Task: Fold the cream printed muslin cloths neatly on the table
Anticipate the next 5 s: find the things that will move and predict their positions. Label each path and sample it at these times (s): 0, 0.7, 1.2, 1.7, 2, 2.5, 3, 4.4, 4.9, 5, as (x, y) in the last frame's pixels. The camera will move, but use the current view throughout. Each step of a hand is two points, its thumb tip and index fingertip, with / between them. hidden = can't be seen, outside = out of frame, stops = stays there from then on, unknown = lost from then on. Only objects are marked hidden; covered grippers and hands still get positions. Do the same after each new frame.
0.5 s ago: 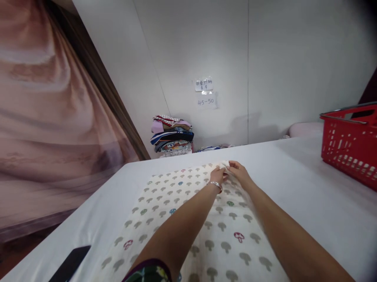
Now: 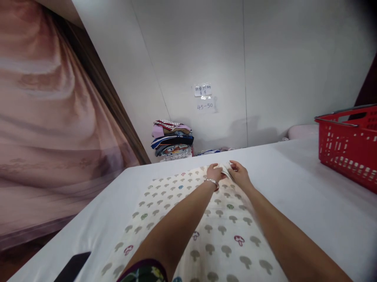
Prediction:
cream mushroom-print muslin cloth: (183, 197) (208, 218) (207, 220) (207, 218) (206, 218) (206, 219) (207, 219) (198, 222) (194, 220) (194, 220)
left hand: (223, 168)/(218, 164) (225, 169)/(225, 162) (224, 170)/(225, 163) (223, 170)/(225, 164) (224, 169)/(227, 165) (226, 168)/(228, 166) (228, 168)/(228, 162) (150, 183)/(152, 185) (153, 183)/(152, 183) (153, 183)/(151, 182)
right hand: (229, 169)/(229, 162) (230, 171)/(230, 166) (229, 169)/(228, 170) (232, 167)/(231, 167) (232, 168)/(230, 167) stops

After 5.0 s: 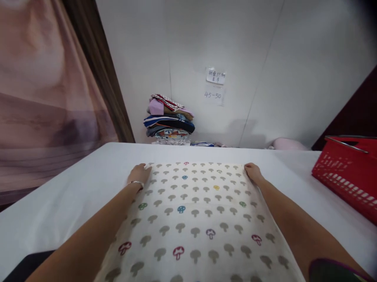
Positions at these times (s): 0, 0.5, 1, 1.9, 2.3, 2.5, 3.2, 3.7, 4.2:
left hand: (151, 168)/(146, 165) (155, 175)/(152, 170) (156, 175)/(153, 170) (154, 181)/(154, 174) (129, 263)/(138, 232) outside/(132, 245) outside outside outside
right hand: (245, 167)/(244, 167) (242, 166)/(243, 164) (238, 171)/(239, 164) (238, 205)/(240, 189) (265, 259)/(260, 232) (311, 253)/(295, 233) outside outside outside

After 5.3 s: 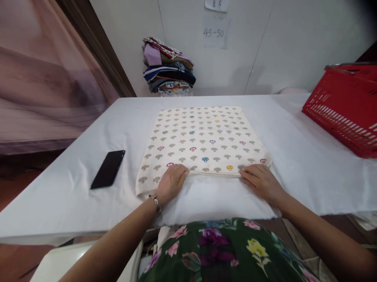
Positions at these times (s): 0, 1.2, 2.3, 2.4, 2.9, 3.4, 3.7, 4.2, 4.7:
left hand: (188, 172)/(188, 176) (184, 176)/(186, 177) (185, 166)/(187, 168) (187, 172)/(189, 174) (185, 172)/(188, 170) (187, 177)/(189, 176) (186, 175)/(190, 173) (181, 149)/(185, 146) (186, 175)/(191, 172)
right hand: (245, 179)/(239, 173) (247, 175)/(240, 174) (248, 157)/(242, 155) (245, 164)/(240, 162) (264, 160)/(258, 159) (265, 162)/(256, 159) (260, 165)/(251, 161) (250, 143)/(246, 145) (255, 164)/(249, 163)

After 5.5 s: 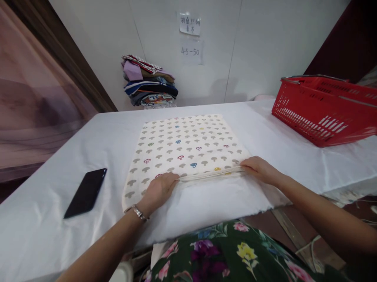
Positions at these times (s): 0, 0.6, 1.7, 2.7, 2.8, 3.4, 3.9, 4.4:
left hand: (177, 181)/(179, 181) (194, 186)/(195, 184) (191, 177)/(192, 179) (211, 173)/(211, 176) (210, 172)/(210, 175) (211, 179)/(211, 178) (204, 179)/(208, 177) (203, 173)/(209, 171)
right hand: (244, 168)/(240, 170) (237, 174)/(231, 174) (230, 173)/(224, 176) (231, 175)/(227, 177) (232, 176)/(227, 178) (233, 175)/(228, 175) (233, 174)/(225, 171) (248, 163)/(240, 161)

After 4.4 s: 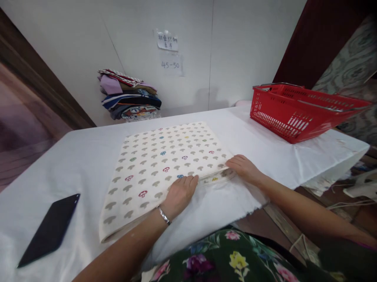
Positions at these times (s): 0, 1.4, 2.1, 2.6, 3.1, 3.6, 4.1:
cream mushroom-print muslin cloth: (173, 154) (173, 154) (173, 157) (174, 158) stops
left hand: (190, 184)/(196, 180) (195, 190)/(201, 187) (196, 187)/(198, 188) (198, 189)/(200, 189) (198, 192)/(199, 189) (153, 220)/(157, 207) (110, 235)/(106, 227)
right hand: (232, 167)/(225, 166) (237, 170)/(229, 171) (240, 164)/(233, 164) (244, 168)/(237, 166) (222, 187)/(214, 183) (213, 188)/(207, 182) (212, 186)/(206, 182)

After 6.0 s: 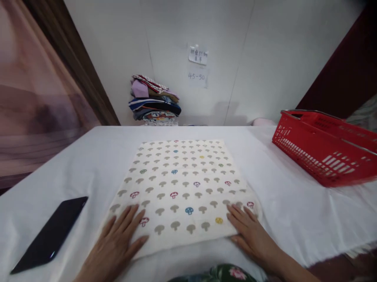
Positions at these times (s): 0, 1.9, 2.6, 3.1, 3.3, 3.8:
left hand: (140, 241)/(142, 214) (143, 233)/(144, 207) (160, 151)/(154, 147) (158, 149)/(151, 145) (157, 148)/(150, 144) (149, 181)/(146, 170)
right hand: (235, 240)/(225, 218) (214, 147)/(218, 143) (202, 145)/(206, 141) (207, 144)/(211, 141) (209, 144)/(212, 142) (223, 172)/(220, 167)

